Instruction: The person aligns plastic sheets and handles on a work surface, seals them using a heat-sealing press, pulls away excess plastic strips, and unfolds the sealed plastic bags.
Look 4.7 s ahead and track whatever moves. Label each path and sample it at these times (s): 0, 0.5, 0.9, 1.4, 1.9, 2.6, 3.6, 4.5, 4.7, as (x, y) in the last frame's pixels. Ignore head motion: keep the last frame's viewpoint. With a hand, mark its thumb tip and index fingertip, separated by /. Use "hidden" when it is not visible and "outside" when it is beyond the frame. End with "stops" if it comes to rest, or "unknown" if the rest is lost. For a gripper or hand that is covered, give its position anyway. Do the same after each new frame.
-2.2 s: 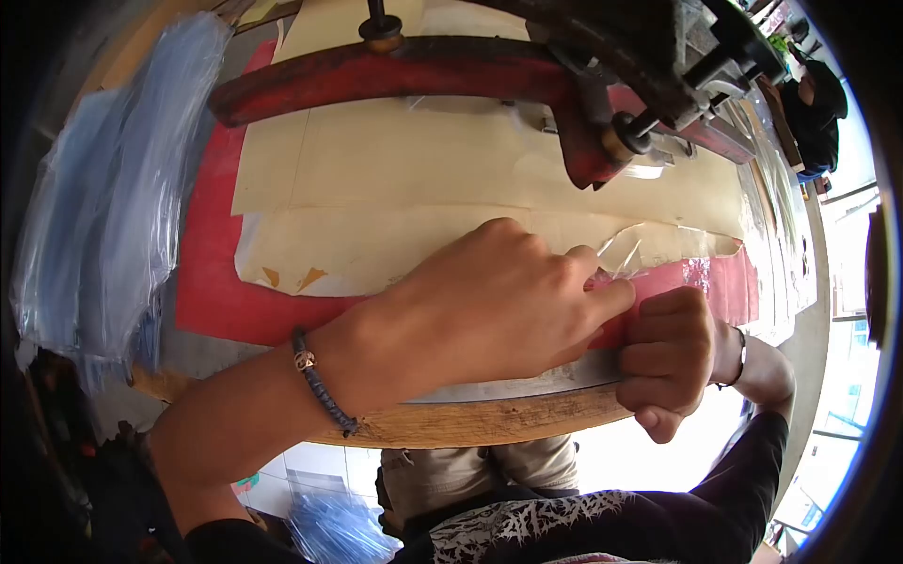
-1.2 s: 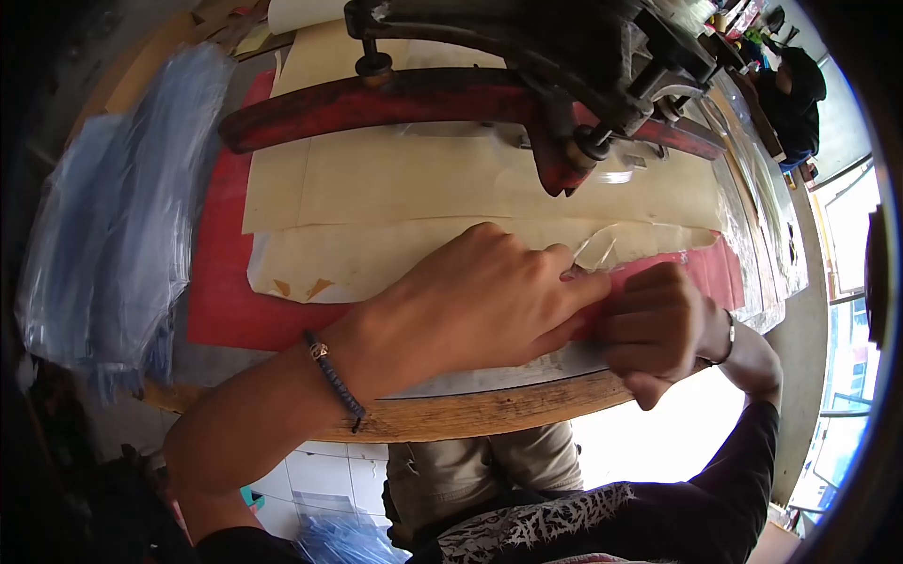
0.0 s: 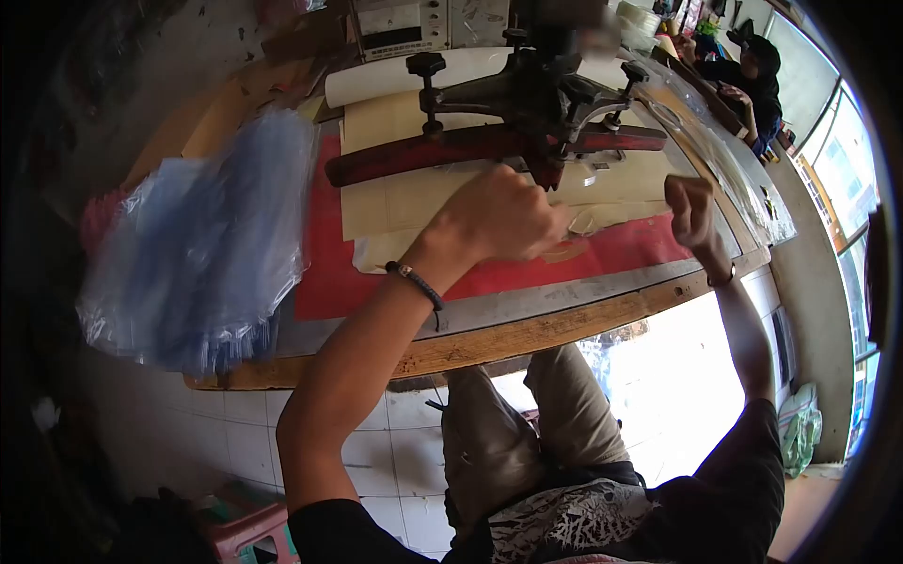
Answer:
clear plastic bag with handle: (571, 180) (571, 180) (571, 180) (571, 180) (565, 174) (534, 166) (541, 183) stops
left hand: (557, 225)/(537, 221) (501, 178)/(482, 184) (488, 174)/(491, 165) (495, 175)/(504, 160) (492, 167)/(498, 154) (471, 160)/(474, 164) (470, 195)/(483, 162) (471, 206)/(478, 172) (479, 198)/(482, 179)
right hand: (672, 184)/(681, 206) (680, 93)/(674, 112) (688, 97)/(686, 107) (648, 117)/(646, 107) (626, 156)/(619, 152) (605, 162)/(598, 149) (612, 174)/(598, 156) (613, 178)/(600, 158) (616, 174)/(606, 158)

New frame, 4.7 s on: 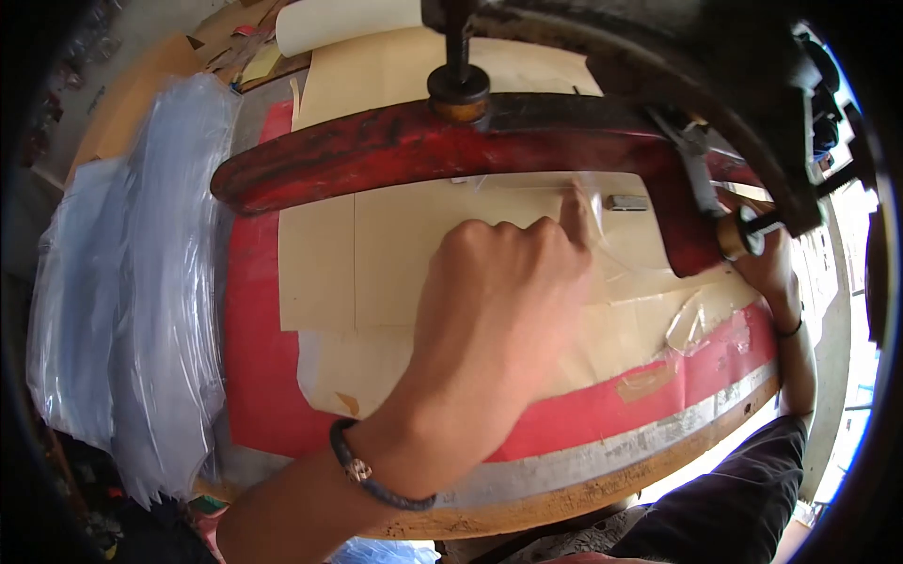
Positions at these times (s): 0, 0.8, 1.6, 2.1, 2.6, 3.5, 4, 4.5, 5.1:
clear plastic bag with handle: (632, 228) (666, 210) (652, 204) (653, 202) (660, 219) (661, 216) (655, 244) (641, 243) (628, 227)
left hand: (533, 263)/(543, 222) (552, 205)/(571, 174) (549, 204)/(554, 172) (552, 201)/(555, 170) (566, 222)/(557, 205) (552, 229)/(542, 221) (559, 264)/(577, 225) (508, 253)/(477, 199) (480, 212)/(452, 173)
right hand: (722, 219)/(718, 194) (716, 215)/(715, 193) (710, 212)/(707, 199) (708, 212)/(703, 201) (716, 230)/(718, 219) (722, 231)/(720, 213) (721, 237)/(724, 209) (740, 219)/(726, 202) (747, 196)/(733, 180)

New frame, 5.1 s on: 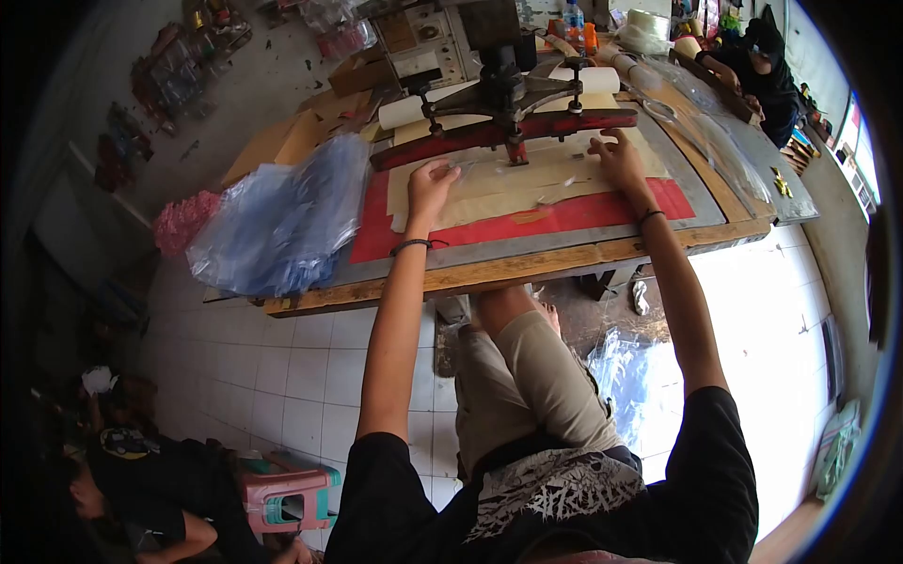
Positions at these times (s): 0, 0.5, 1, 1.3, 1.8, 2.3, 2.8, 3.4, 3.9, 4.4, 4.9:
clear plastic bag with handle: (522, 169) (523, 166) (532, 190) (547, 209) (573, 288) (559, 314) (552, 319) (443, 347) (439, 409) (466, 372) (470, 343)
left hand: (456, 168)/(449, 161) (454, 164)/(455, 161) (466, 187)/(464, 181) (465, 234)/(457, 228) (508, 344)/(497, 310) (510, 372)/(495, 321) (498, 369)/(473, 321) (362, 403)/(163, 388) (336, 384)/(289, 391) (364, 345)/(331, 353) (327, 333)/(310, 341)
right hand: (594, 139)/(598, 138) (603, 141)/(599, 132) (600, 148)/(611, 161) (635, 191)/(641, 194) (674, 275)/(685, 275) (697, 267)/(710, 270) (732, 273)/(715, 246) (515, 305)/(476, 284) (422, 368)/(412, 363) (442, 338)/(430, 333) (538, 255)/(503, 237)

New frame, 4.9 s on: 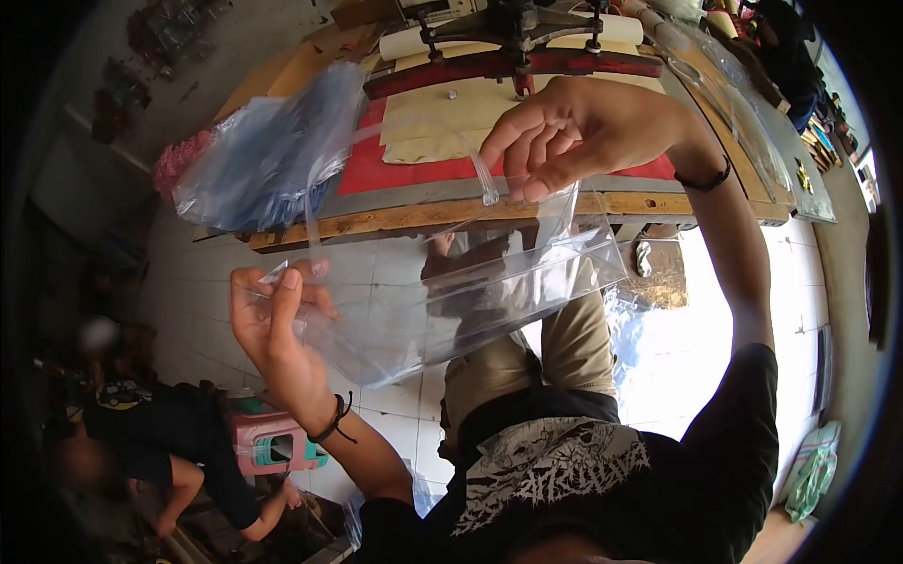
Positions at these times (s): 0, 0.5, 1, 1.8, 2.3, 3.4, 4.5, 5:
clear plastic bag with handle: (444, 289) (440, 292) (374, 418) (397, 348) (354, 355) (361, 331) (437, 365) (445, 398)
left hand: (289, 271)/(271, 280) (308, 289)/(289, 302) (300, 426)/(282, 434) (303, 383)/(285, 393) (269, 356)/(261, 367) (291, 335)/(284, 349) (362, 383)/(342, 393) (405, 403)/(390, 406)
right hand: (532, 193)/(493, 169) (517, 194)/(503, 203) (544, 115)/(546, 109) (546, 114)/(555, 120) (339, 341)/(317, 319) (327, 315)/(318, 305) (510, 135)/(501, 124) (491, 130)/(502, 102)

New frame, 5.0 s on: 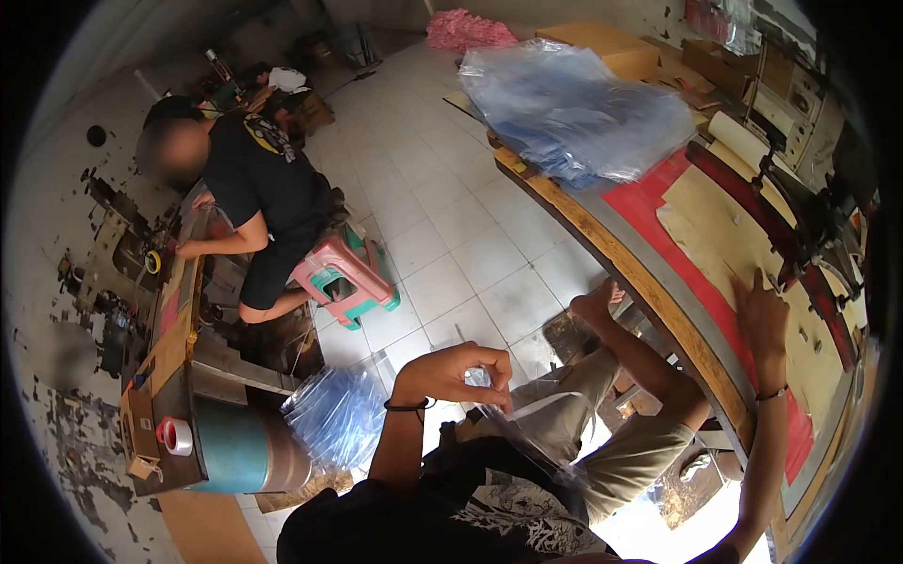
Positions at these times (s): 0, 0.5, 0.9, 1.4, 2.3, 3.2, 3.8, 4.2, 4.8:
clear plastic bag with handle: (533, 430) (573, 356) (609, 345) (618, 376) (535, 441) (524, 422) (529, 423) (533, 423) (540, 428)
left hand: (505, 402)/(493, 392) (472, 289)/(465, 277) (504, 237)/(498, 230) (539, 324)/(537, 287) (511, 390)/(523, 371) (487, 370)/(490, 357) (503, 389)/(515, 362) (505, 393)/(524, 356) (520, 407)/(539, 374)
right hand: (739, 281)/(762, 269) (703, 335)/(686, 264) (741, 376)/(696, 291) (693, 343)/(693, 332) (708, 374)/(713, 312) (713, 377)/(713, 318) stops

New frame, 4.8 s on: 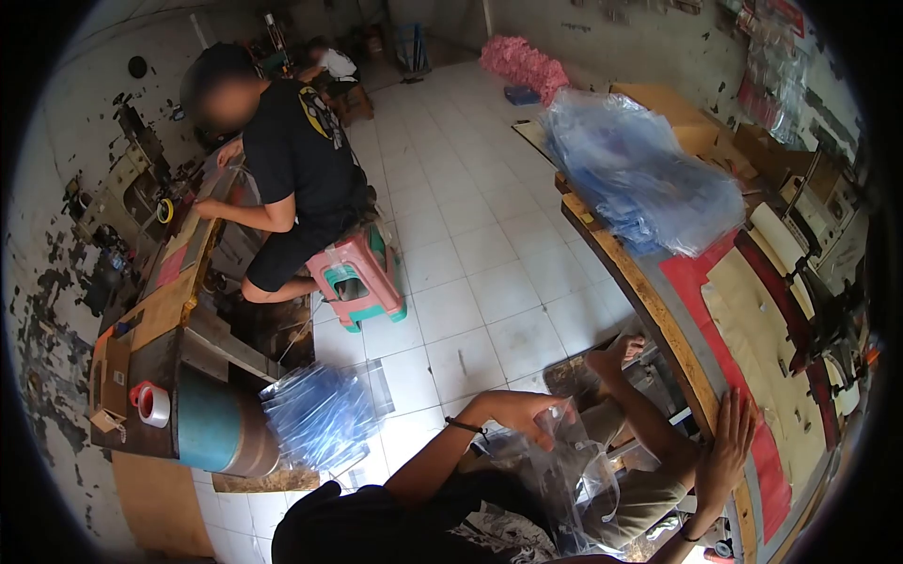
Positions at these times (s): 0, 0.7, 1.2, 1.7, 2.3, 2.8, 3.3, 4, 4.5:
clear plastic bag with handle: (564, 472) (566, 481) (568, 482) (572, 481) (603, 446) (569, 352) (629, 272) (487, 350) (545, 392)
left hand: (551, 450)/(570, 421) (543, 462)/(561, 435) (545, 474)/(550, 453) (551, 478)/(555, 454) (572, 414)/(575, 403) (531, 375)/(500, 358) (580, 385)/(568, 324) (490, 350)/(497, 322) (511, 389)/(533, 383)
right hand: (722, 439)/(733, 392) (720, 441)/(733, 395) (722, 442)/(733, 397) (720, 442)/(733, 397) (637, 477)/(683, 417) (629, 430)/(633, 407) (582, 356)/(587, 330) (614, 377)/(607, 373) (569, 404)/(586, 369)

